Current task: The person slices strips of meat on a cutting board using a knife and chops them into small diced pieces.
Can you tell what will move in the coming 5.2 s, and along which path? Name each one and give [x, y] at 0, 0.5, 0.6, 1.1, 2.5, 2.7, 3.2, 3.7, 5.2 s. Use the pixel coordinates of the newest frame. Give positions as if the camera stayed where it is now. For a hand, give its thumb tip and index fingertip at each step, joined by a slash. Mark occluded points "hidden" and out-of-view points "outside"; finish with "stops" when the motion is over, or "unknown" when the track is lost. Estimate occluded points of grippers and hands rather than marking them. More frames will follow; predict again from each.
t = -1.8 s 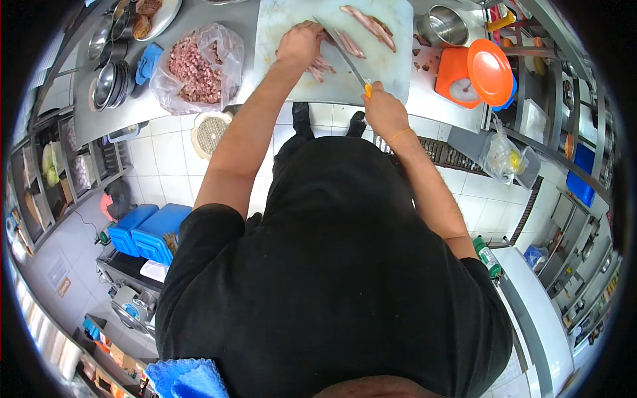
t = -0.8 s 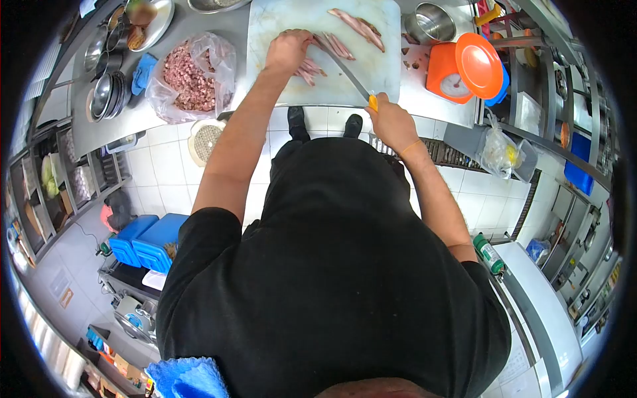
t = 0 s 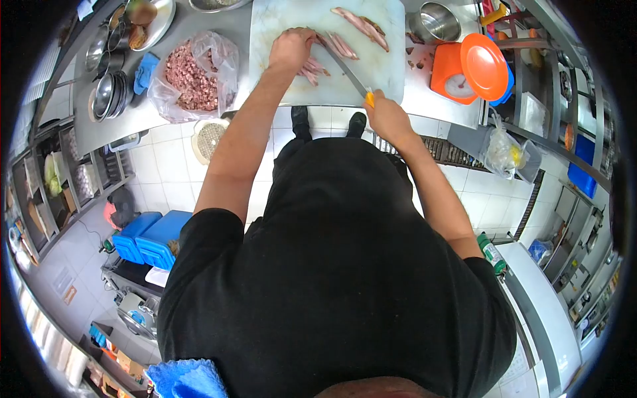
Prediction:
yellow-handled knife: [347, 72] [381, 83] [380, 86] [350, 80] [352, 68] [369, 70] [399, 84] [394, 85] [377, 84]
bunch of thin meat strips: [312, 68] [312, 68] [312, 68] [294, 65] [302, 60] [307, 63] [285, 56] stops
short pink meat piece: [331, 45] [334, 46] [334, 46] [314, 51] hidden hidden hidden hidden hidden
long pink meat slab: [367, 31] [367, 31] [367, 31] [367, 31] [367, 31] [367, 31] [363, 34] [352, 39] [339, 49]
left hand: [309, 40]/[312, 36] [312, 41]/[318, 31] [313, 44]/[319, 33] [275, 66]/[283, 47] [298, 68]/[298, 38] [302, 70]/[310, 44] [326, 59]/[330, 33] [350, 47]/[364, 33] [337, 49]/[338, 42]
right hand: [365, 104]/[376, 101] [392, 124]/[405, 122] [391, 126]/[404, 125] [367, 114]/[380, 109] [373, 103]/[386, 100] [388, 110]/[401, 109] [411, 126]/[424, 127] [407, 127]/[419, 129] [397, 124]/[409, 121]

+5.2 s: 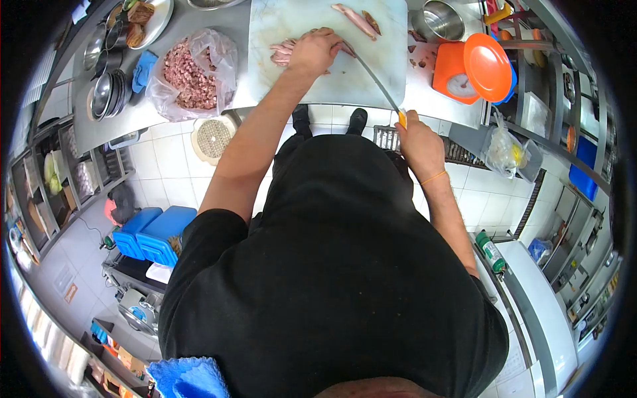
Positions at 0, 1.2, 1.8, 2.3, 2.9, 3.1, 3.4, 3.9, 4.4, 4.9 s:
yellow-handled knife: [378, 84] [371, 83] [367, 63] [362, 74] [353, 54] [355, 64] [357, 66] [354, 62] [355, 55] [342, 72]
bunch of thin meat strips: [288, 53] [288, 53] [288, 53] [288, 53] [288, 53] [288, 53] [288, 53] [288, 53] [288, 53] [306, 58]
long pink meat slab: [339, 46] [340, 44] [337, 41] [337, 40] [335, 38] [338, 38] [340, 38] [340, 38] [338, 34] [311, 50]
left hand: [337, 47]/[339, 39] [335, 44]/[338, 38] [332, 41]/[333, 36] [331, 39]/[333, 34] [328, 41]/[329, 35] [328, 39]/[327, 35] [328, 41]/[328, 35] [331, 41]/[329, 36] [331, 43]/[330, 34] [298, 44]/[295, 34]
right hand: [398, 125]/[410, 122] [387, 123]/[398, 120] [382, 103]/[394, 101] [376, 112]/[388, 110] [370, 93]/[382, 92] [373, 104]/[386, 102] [374, 106]/[387, 104] [374, 101]/[384, 99] [375, 96]/[386, 94] [370, 107]/[379, 103]

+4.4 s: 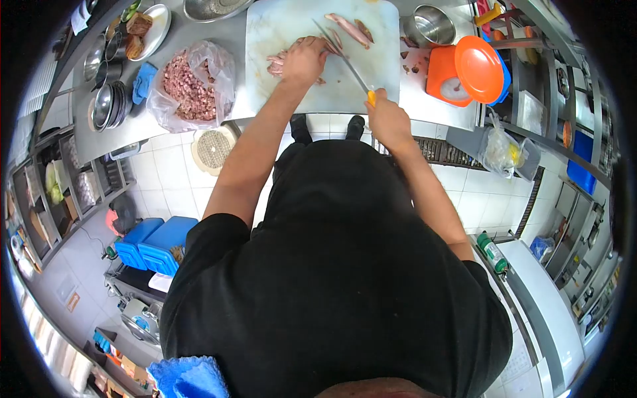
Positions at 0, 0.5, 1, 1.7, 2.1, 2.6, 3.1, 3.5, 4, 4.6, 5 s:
yellow-handled knife: [348, 64] [337, 81] [345, 82] [338, 82] [374, 87] [390, 94] [401, 90] [385, 99] [372, 94] [359, 78] [366, 87]
bunch of thin meat strips: [281, 64] [301, 68] [298, 69] [300, 70] [290, 71] stops
long pink meat slab: [332, 44] [306, 60] hidden hidden hidden hidden hidden hidden hidden hidden hidden
long pink meat slab: [349, 29] [349, 29] [349, 29] [349, 29] [349, 29] [349, 29] [350, 31] [338, 56] stops
left hand: [325, 53]/[324, 44] [294, 55]/[290, 46] [288, 70]/[286, 51] [295, 83]/[286, 50] [323, 47]/[330, 29] [310, 63]/[312, 59] [350, 37]/[353, 24] [333, 58]/[343, 49] [339, 64]/[343, 57] stops
right hand: [369, 103]/[380, 101] [365, 115]/[374, 111] [366, 116]/[377, 111] [369, 117]/[379, 112] [391, 126]/[402, 125] [401, 136]/[413, 137] [408, 130]/[421, 133] [398, 140]/[410, 141] [385, 131]/[397, 127] [370, 115]/[382, 112] [381, 126]/[394, 122]

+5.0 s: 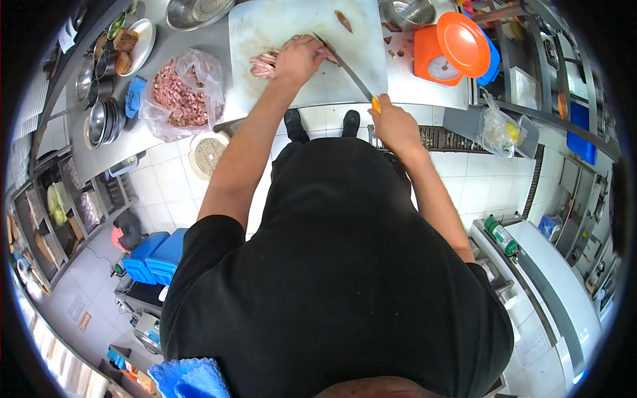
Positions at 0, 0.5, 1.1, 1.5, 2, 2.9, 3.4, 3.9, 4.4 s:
yellow-handled knife: [351, 74] [335, 59] [345, 75] [326, 51] [341, 67] [329, 57] [336, 68] [327, 61] [331, 68]
left hand: [323, 54]/[321, 49] [322, 54]/[321, 48] [313, 48]/[312, 41] [312, 49]/[311, 40] [306, 46]/[303, 38] [297, 43]/[296, 34] [296, 41]/[297, 36] stops
right hand: [371, 110]/[384, 106] [353, 94]/[364, 90] [367, 112]/[377, 106] [348, 84]/[358, 80] [364, 105]/[375, 99] [352, 89]/[364, 83] [357, 100]/[368, 93] [350, 93]/[360, 89] [356, 102]/[366, 98]

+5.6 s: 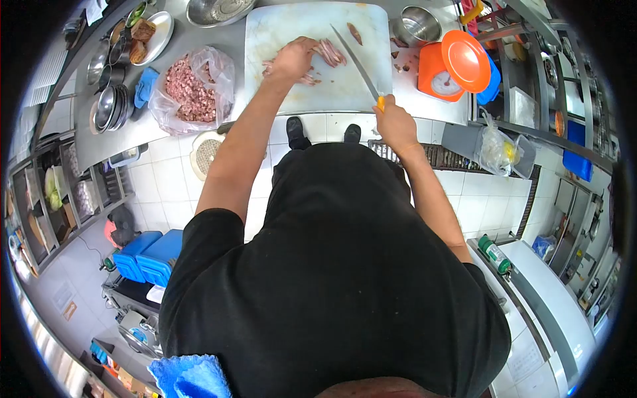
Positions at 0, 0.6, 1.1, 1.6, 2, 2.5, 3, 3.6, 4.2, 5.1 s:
yellow-handled knife: [362, 72] [329, 71] [323, 71] [383, 80] [389, 88] [362, 78] [360, 80] [358, 83] [345, 70] [377, 85]
long pink meat slab: [328, 53] [302, 58] hidden hidden hidden hidden hidden hidden hidden hidden
small dark meat piece: [355, 34] [355, 34] [355, 34] [355, 34] [348, 41] [337, 55] stops
left hand: [310, 51]/[315, 44] [265, 76]/[267, 60] [282, 82]/[277, 63] [340, 41]/[349, 27] [345, 55]/[356, 45] [338, 61]/[341, 48] [327, 57]/[328, 50] [326, 55]/[326, 49] [326, 54]/[326, 49] [333, 59]/[332, 52]
right hand: [374, 109]/[386, 105] [352, 102]/[362, 97] [349, 103]/[359, 97] [389, 117]/[400, 120] [394, 126]/[404, 128] [377, 111]/[388, 108] [374, 114]/[386, 113] [374, 116]/[386, 112] [361, 103]/[372, 100] [385, 121]/[396, 122]

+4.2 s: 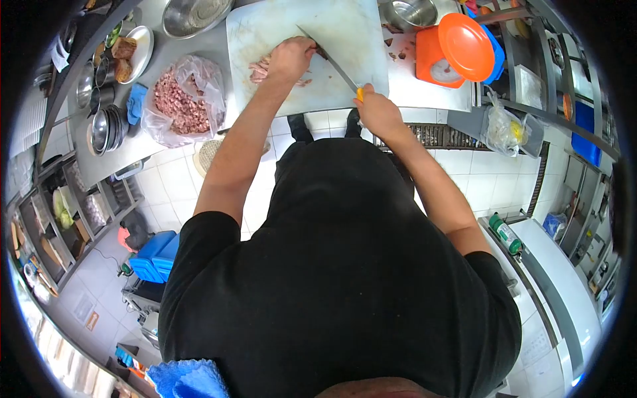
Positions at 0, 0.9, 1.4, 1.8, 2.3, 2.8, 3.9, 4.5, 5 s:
yellow-handled knife: [335, 66] [370, 79] [363, 77] [361, 75] [365, 83] [361, 76] [353, 82] [358, 89] [342, 69]
left hand: [314, 50]/[313, 45] [321, 55]/[319, 48] [328, 60]/[322, 51] [332, 60]/[327, 53] [334, 55]/[332, 51] [332, 58]/[328, 52] [327, 59]/[325, 53] [325, 61]/[319, 56] [324, 63]/[319, 57]
right hand: [356, 100]/[367, 95] [382, 118]/[394, 116] [376, 116]/[389, 112] [375, 115]/[388, 112] [381, 121]/[392, 117] [381, 113]/[393, 109] [372, 118]/[383, 114] [379, 126]/[391, 121] [365, 105]/[377, 100]

